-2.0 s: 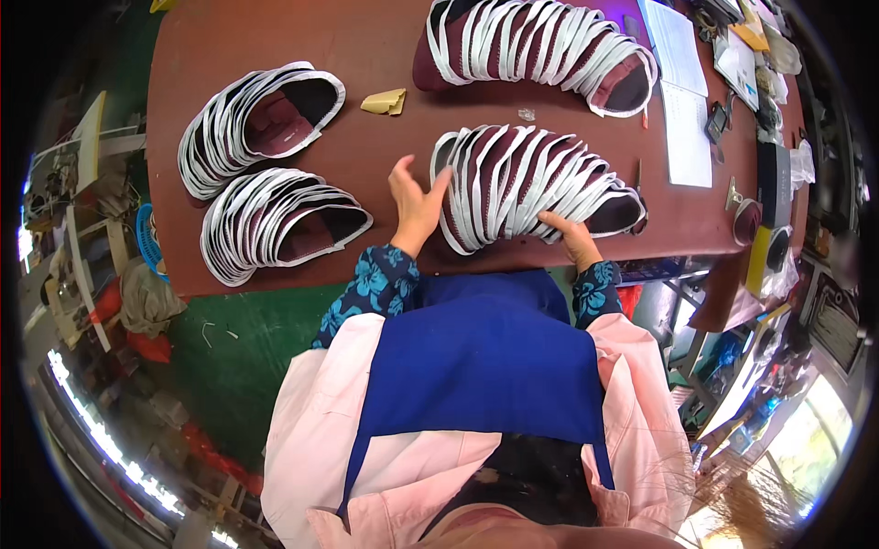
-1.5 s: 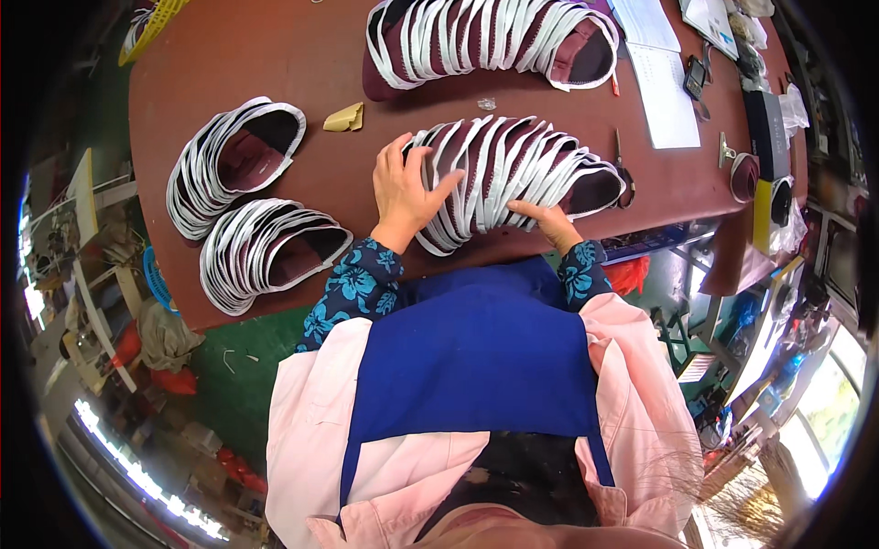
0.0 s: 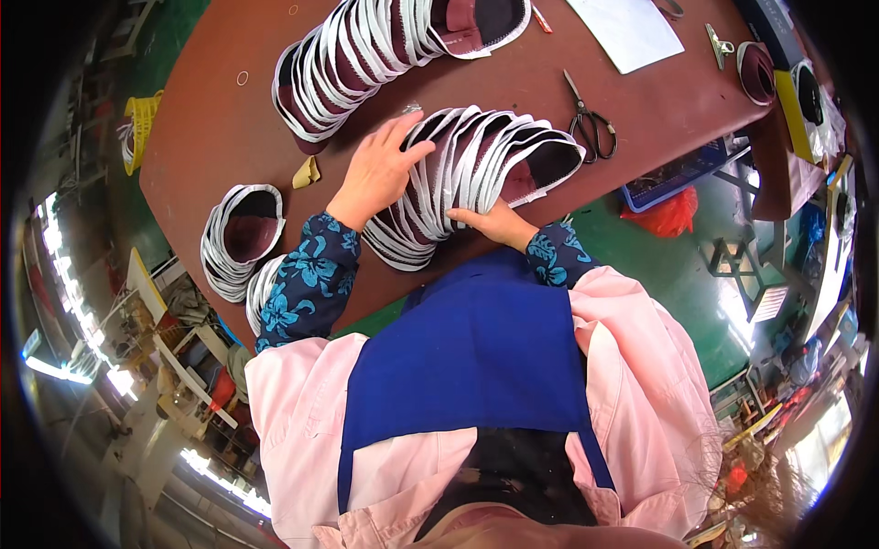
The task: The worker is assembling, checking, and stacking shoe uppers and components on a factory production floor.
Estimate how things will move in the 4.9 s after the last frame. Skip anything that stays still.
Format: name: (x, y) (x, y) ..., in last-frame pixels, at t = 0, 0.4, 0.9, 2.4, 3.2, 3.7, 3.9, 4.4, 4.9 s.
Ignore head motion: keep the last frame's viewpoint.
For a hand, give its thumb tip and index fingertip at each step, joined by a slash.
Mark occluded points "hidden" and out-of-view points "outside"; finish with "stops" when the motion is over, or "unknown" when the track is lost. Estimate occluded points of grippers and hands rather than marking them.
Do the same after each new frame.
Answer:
left hand: (407, 162)/(433, 145) (446, 150)/(425, 147) (467, 147)/(475, 135) (307, 111)/(306, 75) (320, 86)/(331, 56) (361, 51)/(334, 45) (358, 48)/(339, 22) (358, 46)/(371, 12) (367, 19)/(350, 20)

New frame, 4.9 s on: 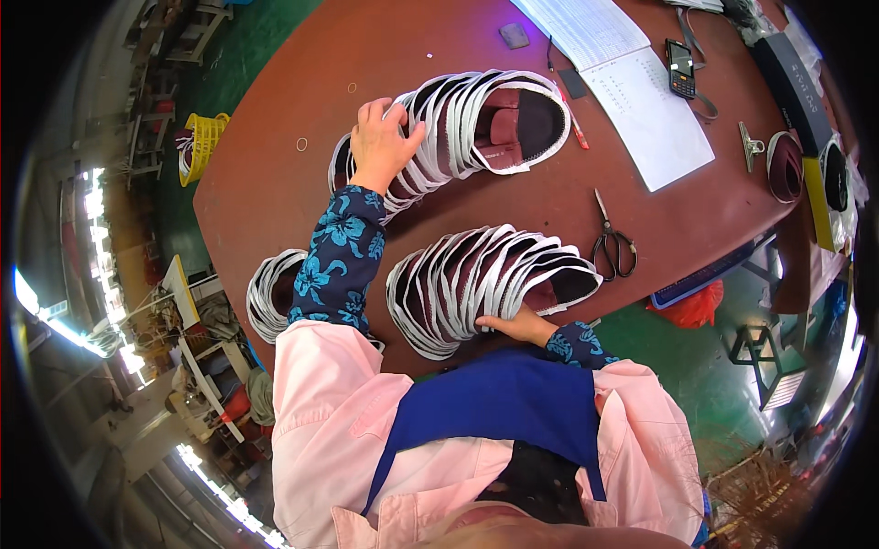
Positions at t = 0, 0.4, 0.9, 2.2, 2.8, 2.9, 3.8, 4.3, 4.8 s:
maroon shoe upper with white trim: hidden hidden hidden (527, 119) (679, 220) (655, 285) (570, 282) (622, 263) (741, 85)
left hand: (420, 124)/(403, 123) (425, 127)/(445, 115) (457, 116)/(442, 114) (456, 118)/(469, 101) (465, 143)/(474, 121) (483, 180)/(489, 156) (520, 288)/(515, 259) (487, 282)/(493, 260) (489, 282)/(489, 265)
right hand: (483, 323)/(483, 296) (482, 326)/(481, 294) (481, 328)/(481, 297) (473, 110)/(470, 121) (649, 255)/(645, 235) (613, 288)/(611, 279) (520, 288)/(518, 297) (637, 257)/(625, 252) (745, 116)/(741, 110)

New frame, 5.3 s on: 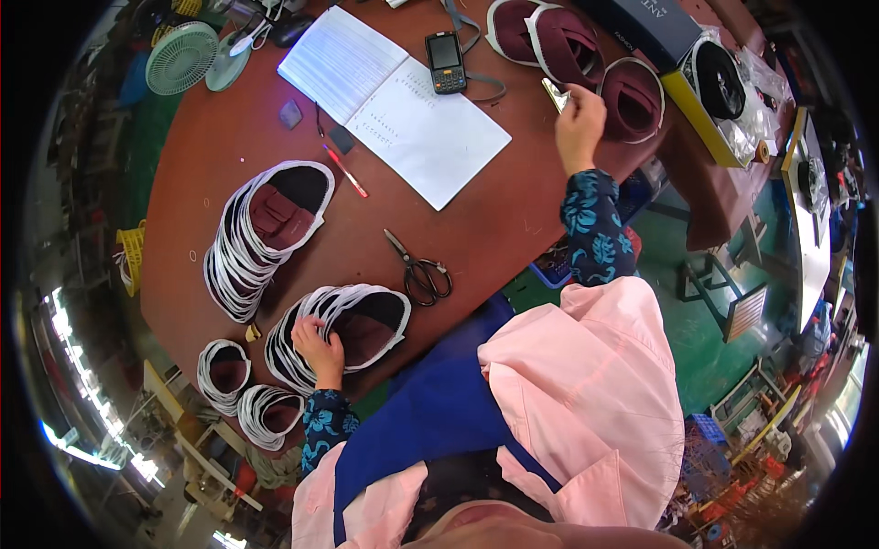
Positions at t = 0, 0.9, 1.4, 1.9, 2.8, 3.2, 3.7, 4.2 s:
stack of maroon shoe uppers: (336, 331) (331, 332) (357, 310) (354, 313) (332, 324) (367, 378) (369, 351) (352, 351)
grey fabric strip: (488, 86) (457, 250) (455, 267) (406, 305) hidden hidden hidden (307, 377)
left hand: (330, 335)/(322, 326) (297, 375)/(285, 373) (316, 367)/(324, 355) (321, 375)/(332, 353) (335, 387)/(316, 370) (318, 401)/(334, 388) (337, 382)/(341, 386) (298, 364)/(302, 378)
right hand: (566, 102)/(569, 87) (382, 324)/(382, 320) (374, 292)/(369, 290) (378, 307)/(379, 293) (367, 350)/(355, 340) (358, 374)/(359, 353) (352, 330)/(366, 323) (351, 319)/(374, 327)

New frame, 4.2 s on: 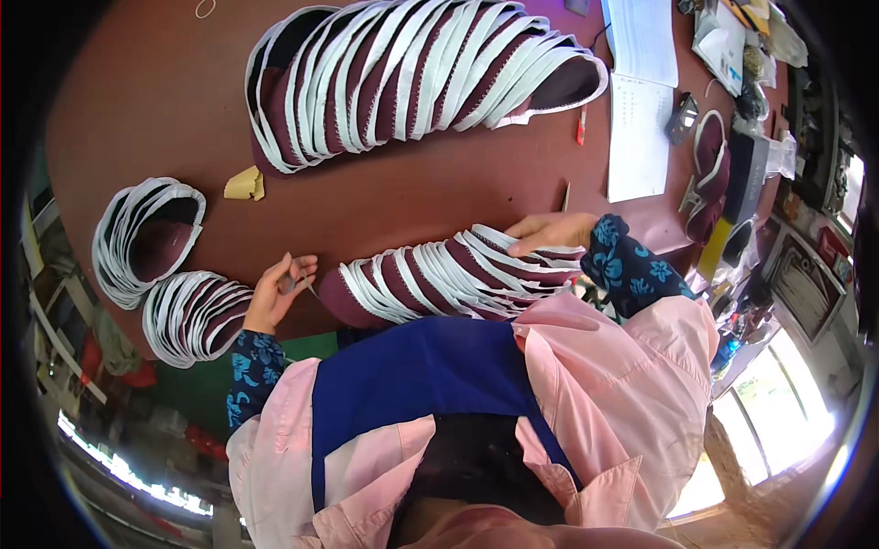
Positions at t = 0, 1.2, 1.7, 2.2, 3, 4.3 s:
stack of maroon shoe uppers: (419, 75) (419, 75) (417, 100) (416, 124) (403, 165) (385, 136)
grey fabric strip: (305, 281) (297, 241) (307, 222) (322, 242) hidden hidden
left hand: (298, 258)/(301, 283) (270, 215)/(285, 201) (280, 175)/(281, 168) (312, 170)/(325, 159) (324, 201)/(333, 187) (428, 161)/(424, 156)
right hand: (509, 255)/(498, 264) (530, 199)/(528, 222) unknown

